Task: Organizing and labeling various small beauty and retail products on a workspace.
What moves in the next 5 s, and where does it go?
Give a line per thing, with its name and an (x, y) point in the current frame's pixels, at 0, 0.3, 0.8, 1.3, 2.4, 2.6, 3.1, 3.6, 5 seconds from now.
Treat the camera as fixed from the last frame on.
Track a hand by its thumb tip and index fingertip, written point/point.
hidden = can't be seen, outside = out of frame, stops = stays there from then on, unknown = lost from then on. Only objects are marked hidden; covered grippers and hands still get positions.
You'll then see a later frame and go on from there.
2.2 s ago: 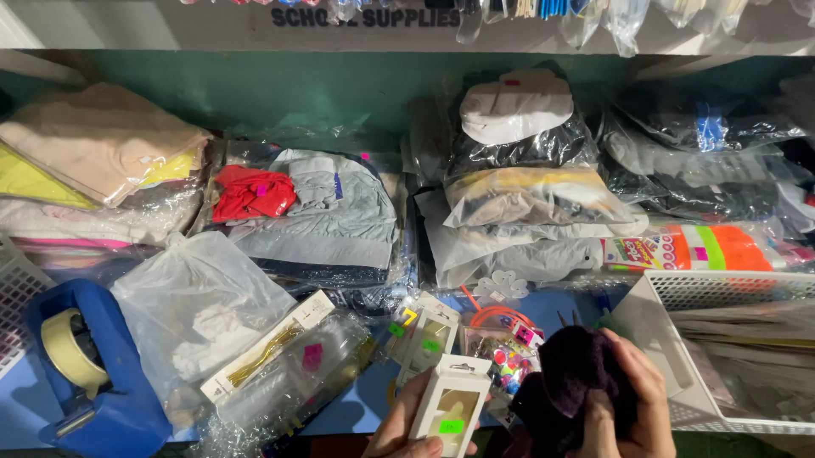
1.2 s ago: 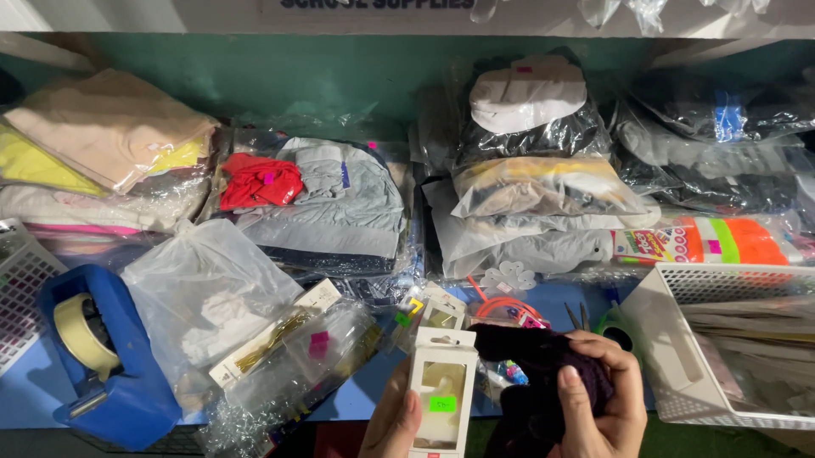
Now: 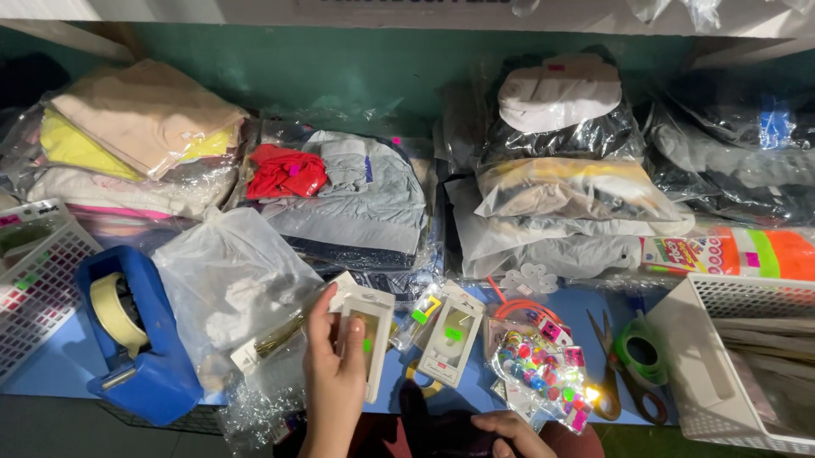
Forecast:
dark purple cloth: (446, 430) (474, 438) (461, 439) (522, 452) (619, 365) (643, 355) (674, 437) outside (658, 439)
white windowed box with green sticker: (363, 341) (400, 346) (457, 332) (450, 338) stops
clear packet of colorful confetti: (541, 373) (541, 373) (541, 373) (568, 360) (499, 413) (617, 419) (612, 408) (590, 415) hidden
left hand: (358, 324)/(337, 288) (397, 338)/(387, 306) (455, 328)/(457, 294) (540, 372)/(521, 326) (478, 449)/(485, 424) (497, 407)/(562, 399) (478, 391)/(544, 371) (517, 427)/(510, 361) unknown
right hand: (496, 439)/(480, 424) (509, 427)/(496, 416) (489, 443)/(480, 427) (532, 432)/(519, 435) (571, 404)/(580, 370) (650, 397)/(656, 349) (674, 445)/(634, 396) (630, 420)/(620, 410) (676, 436)/(680, 423)

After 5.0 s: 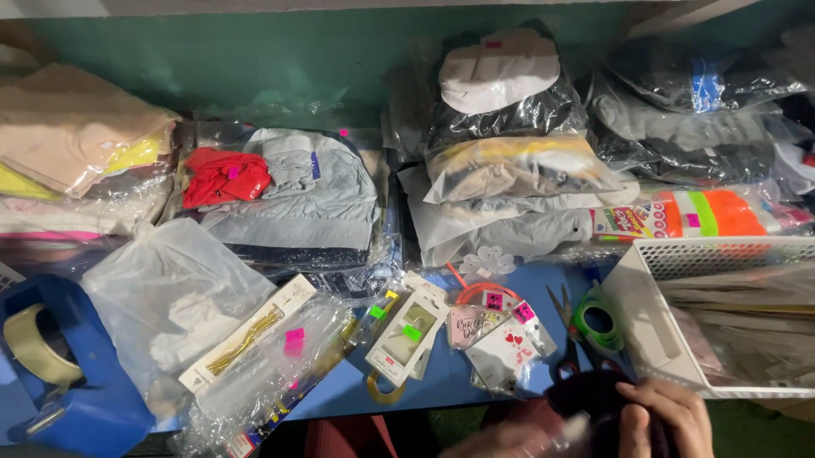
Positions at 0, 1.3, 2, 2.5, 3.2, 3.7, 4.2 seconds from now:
dark purple cloth: (605, 410) (557, 389) (540, 419) (569, 435) (634, 447) (651, 442) (674, 448)
clear packet of colorful confetti: hidden (472, 344) (465, 354) (477, 350) (512, 358) stops
packet of white cards with red hearts: (504, 350) (504, 350) (504, 350) (504, 350) (577, 297) (576, 359) outside
right hand: (620, 404)/(624, 391) (535, 398)/(515, 365) (534, 417)/(517, 389) (571, 424)/(554, 398) (619, 433)/(602, 413) (665, 442)/(663, 417) outside/(714, 437)

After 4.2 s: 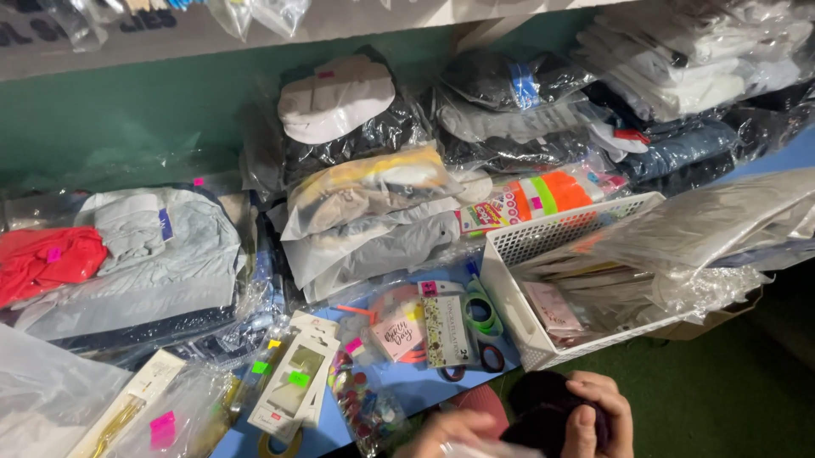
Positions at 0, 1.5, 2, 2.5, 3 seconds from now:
dark purple cloth: (550, 410) (556, 393) (582, 375) (448, 420) hidden
packet of white cards with red hearts: (484, 449) (449, 306) (441, 310) (445, 338) (446, 329)
white perforated plastic basket: (590, 282) (592, 287) (618, 275) (626, 282) (626, 282)
white and green candle pack: (444, 326) (451, 312) (439, 309) (440, 326) (441, 325)
green tape roll: (480, 312) (487, 322) (477, 308) (463, 299) (457, 287)
left hand: (500, 449)/(482, 428) (499, 345)/(490, 305) (476, 320)/(482, 296) (457, 307)/(480, 287) (450, 302)/(470, 275)
right hand: (582, 409)/(578, 389) (519, 389)/(557, 375) (550, 358)/(592, 358) (441, 414)/(446, 367) (448, 375)/(449, 365)

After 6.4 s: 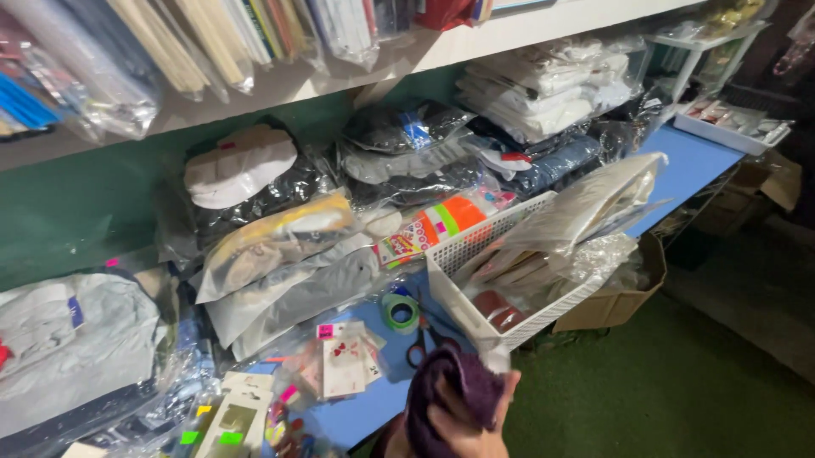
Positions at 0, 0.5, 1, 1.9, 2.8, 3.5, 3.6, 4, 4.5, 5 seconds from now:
dark purple cloth: (452, 388) (453, 399) (456, 421) (456, 399) (512, 431) (504, 436) (504, 435) (509, 435) (507, 438) (501, 443)
packet of white cards with red hearts: (341, 359) (341, 359) (341, 359) (341, 359) (341, 359) (365, 335) (366, 332) (333, 284) (363, 341) (364, 339)
packet of pink cards: hidden (421, 429) (407, 413) hidden (334, 350) (352, 346) (352, 344) (320, 301) (357, 355) (358, 350)
white and green candle pack: (367, 356) (367, 356) (367, 356) (367, 356) (367, 356) (371, 343) (372, 342) (342, 285) (371, 341) (372, 339)
pink Birthday card packet: (309, 369) (309, 369) (309, 369) (309, 369) (309, 369) (309, 369) (309, 369) (309, 369) (349, 366) (351, 361)
right hand: (445, 425)/(446, 396) (445, 417)/(435, 370) (421, 422)/(432, 426) (395, 449)/(411, 421) (527, 435)/(522, 414) (516, 441)/(515, 421) (516, 440)/(515, 421) (519, 440)/(519, 421) (518, 446)/(515, 426) (512, 455)/(509, 434)

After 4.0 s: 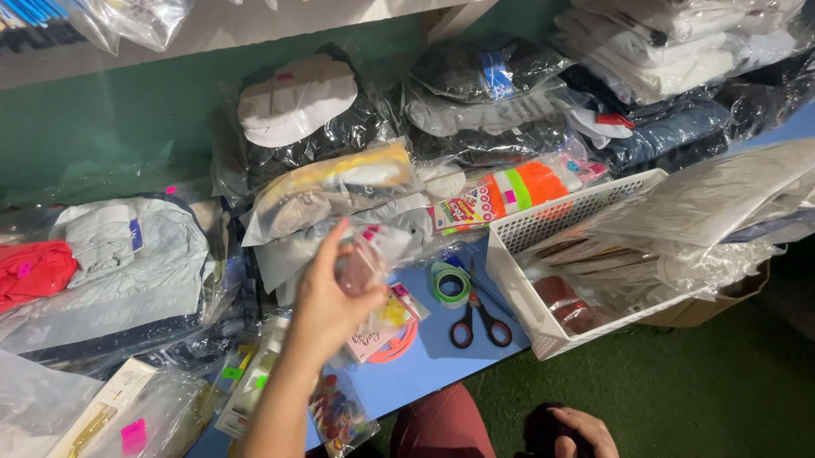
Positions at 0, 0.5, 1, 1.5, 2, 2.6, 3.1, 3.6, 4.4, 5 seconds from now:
dark purple cloth: (548, 430) (545, 432) (535, 431) (539, 433) (549, 432) (563, 378) (559, 374) (569, 390) (646, 371) (580, 414)
packet of white cards with red hearts: (379, 251) (405, 313) (406, 311) (370, 275) (422, 291) hidden hidden hidden hidden hidden
packet of pink cards: (363, 263) (396, 322) (398, 317) (364, 285) (408, 297) (405, 314) stops
white perforated plastic basket: (593, 263) (593, 263) (593, 263) (593, 263) (593, 263) (586, 273) (586, 272) (594, 285) (592, 265) (592, 265)
clear packet with dark red contents: (564, 304) (564, 304) (564, 304) (564, 304) (564, 304) (575, 319) (569, 307) (524, 273) (602, 431) (336, 390)
white and green candle pack: (388, 252) (413, 313) (415, 311) (377, 281) (429, 292) hidden hidden hidden hidden hidden
pink Birthday card packet: (376, 331) (386, 333) (389, 328) (371, 307) hidden hidden hidden hidden hidden hidden
left hand: (383, 298)/(348, 220) (395, 361)/(395, 280) (393, 344)/(397, 281) (390, 301)/(362, 239) (443, 319)/(403, 261) (556, 324)/(598, 305) (567, 301)/(566, 288) (529, 259)/(527, 256) (581, 399)/(570, 365) (316, 362)/(305, 324)
right hand: (560, 439)/(561, 417) (556, 443)/(555, 420) (545, 445)/(545, 423) (549, 446)/(547, 426) (550, 442)/(559, 412) (537, 372)/(570, 335) (537, 366)/(567, 330) (547, 376)/(587, 329) (684, 385)/(688, 352) (649, 396)/(638, 372)

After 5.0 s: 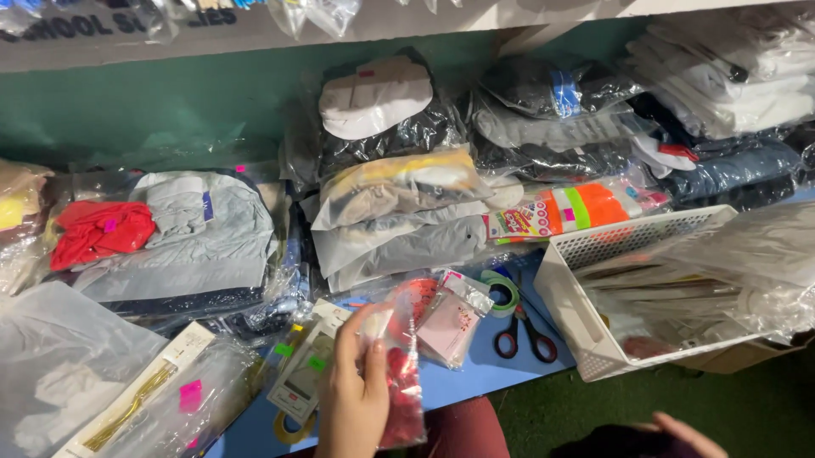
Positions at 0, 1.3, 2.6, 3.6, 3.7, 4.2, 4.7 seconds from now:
dark purple cloth: (611, 443) (624, 393) (621, 391) (528, 423) (517, 423) (482, 424) (508, 425)
white perforated plastic basket: (649, 293) (649, 300) (667, 303) stops
clear packet with dark red contents: (397, 378) hidden hidden hidden hidden (371, 381) (371, 381)
gold number candles in clear wrap: hidden (586, 344) (651, 281) (465, 348) (459, 349) (435, 383) (424, 402)
left hand: (380, 347)/(374, 310) (575, 329)/(586, 334) (660, 291)/(694, 284) (469, 348)/(467, 317) (470, 360)/(464, 328) (452, 400)/(450, 366) (436, 409)/(440, 371)
right hand: (690, 437)/(681, 411) (593, 378)/(637, 358) (592, 373)/(634, 350) (510, 395)/(510, 389) (502, 396)/(501, 388) (460, 423)/(472, 406) (503, 428)/(522, 408)

